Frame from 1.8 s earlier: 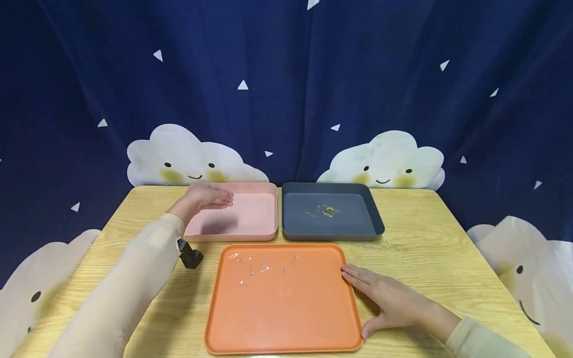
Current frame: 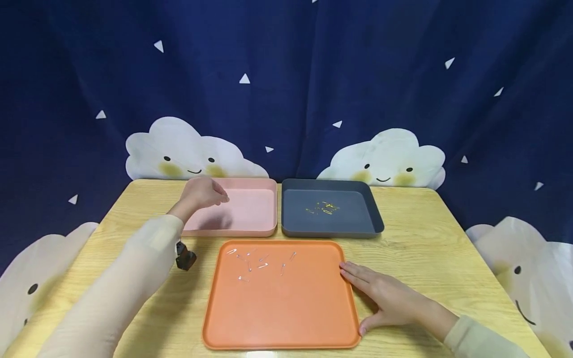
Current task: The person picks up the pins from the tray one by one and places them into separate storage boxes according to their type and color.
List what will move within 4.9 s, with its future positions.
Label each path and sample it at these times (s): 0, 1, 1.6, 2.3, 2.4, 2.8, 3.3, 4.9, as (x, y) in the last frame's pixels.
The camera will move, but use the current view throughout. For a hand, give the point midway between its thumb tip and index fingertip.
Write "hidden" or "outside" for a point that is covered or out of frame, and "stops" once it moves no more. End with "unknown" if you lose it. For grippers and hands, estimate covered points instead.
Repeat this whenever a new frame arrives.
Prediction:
silver safety pin: hidden hidden hidden (246, 274) (247, 274) (245, 269) (240, 262) (227, 202)
left hand: (229, 201) (248, 283) (246, 279) (248, 275) (250, 274) (249, 265) (244, 257) (232, 198)

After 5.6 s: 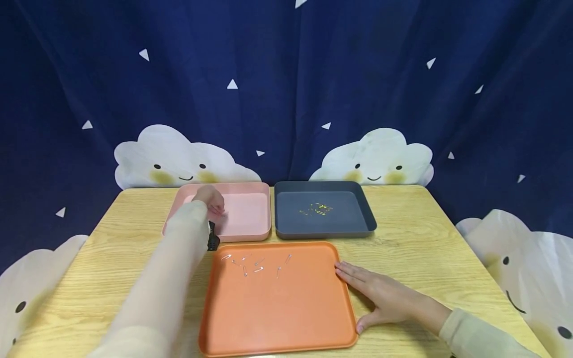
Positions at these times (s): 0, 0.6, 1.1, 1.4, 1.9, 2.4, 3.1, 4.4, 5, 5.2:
silver safety pin: (244, 272) (244, 272) (244, 272) hidden hidden hidden (248, 273) (230, 222) (220, 206) (215, 203)
left hand: (224, 210) (231, 219) (244, 261) (246, 275) (251, 285) (249, 278) (251, 272) (234, 222) (225, 205) (220, 203)

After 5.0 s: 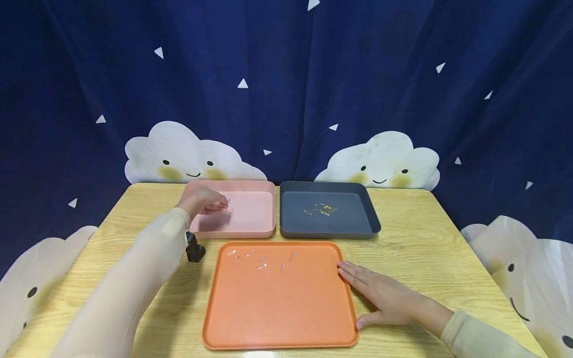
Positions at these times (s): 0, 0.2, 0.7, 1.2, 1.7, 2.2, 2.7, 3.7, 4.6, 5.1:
silver safety pin: (227, 203) (222, 200) hidden hidden hidden (211, 209) stops
silver safety pin: (240, 259) (240, 259) (240, 259) (240, 259) (240, 259) hidden hidden hidden (240, 243) (232, 218)
left hand: (231, 202) (226, 200) (218, 205) (214, 197) (229, 217) (245, 250) (243, 260) (246, 259) (244, 242) (238, 216)

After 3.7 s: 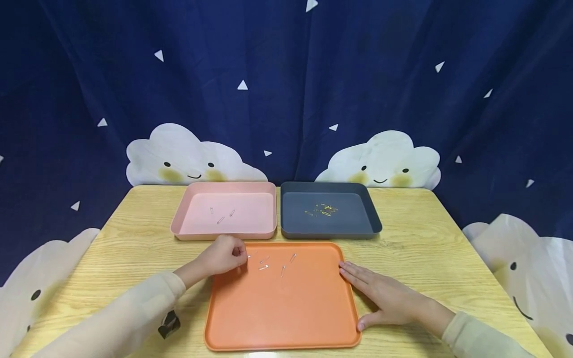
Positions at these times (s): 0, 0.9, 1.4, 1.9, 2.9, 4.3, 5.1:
silver safety pin: hidden (241, 244) (233, 219) (229, 201) hidden (228, 207) (228, 207)
left hand: (246, 260) (244, 243) (238, 217) (236, 199) (223, 196) (235, 255) (247, 255)

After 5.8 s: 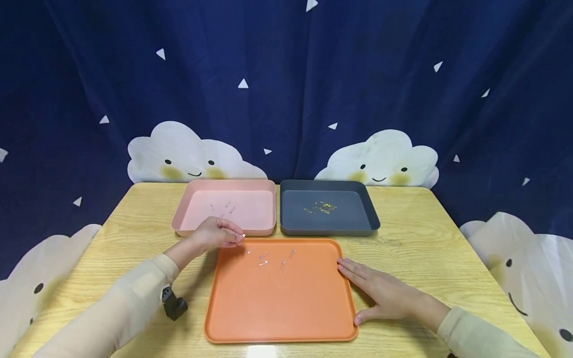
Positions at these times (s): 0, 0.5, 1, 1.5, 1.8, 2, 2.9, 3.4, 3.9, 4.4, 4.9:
silver safety pin: (242, 236) (235, 219) (229, 201) (224, 191) (221, 194) hidden hidden (225, 196) stops
left hand: (245, 237) (238, 221) (232, 203) (226, 192) (224, 192) (219, 189) (255, 219) (253, 252) (254, 249) (256, 244) (256, 250)

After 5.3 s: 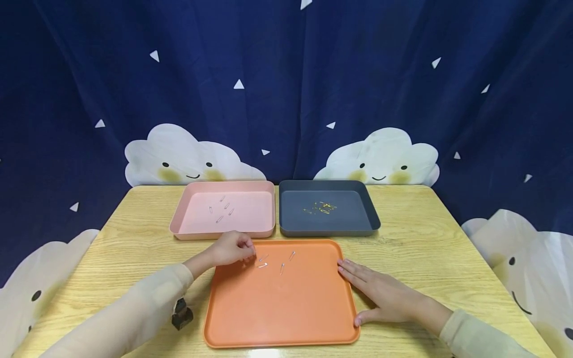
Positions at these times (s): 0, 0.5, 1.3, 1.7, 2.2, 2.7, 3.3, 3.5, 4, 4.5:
silver safety pin: (253, 255) (251, 255) (241, 236) (235, 218) (235, 199) (230, 201) (232, 203) stops
left hand: (256, 253) (253, 250) (243, 233) (239, 216) (241, 197) (236, 199) (238, 196) (247, 206) (266, 258) (264, 265)

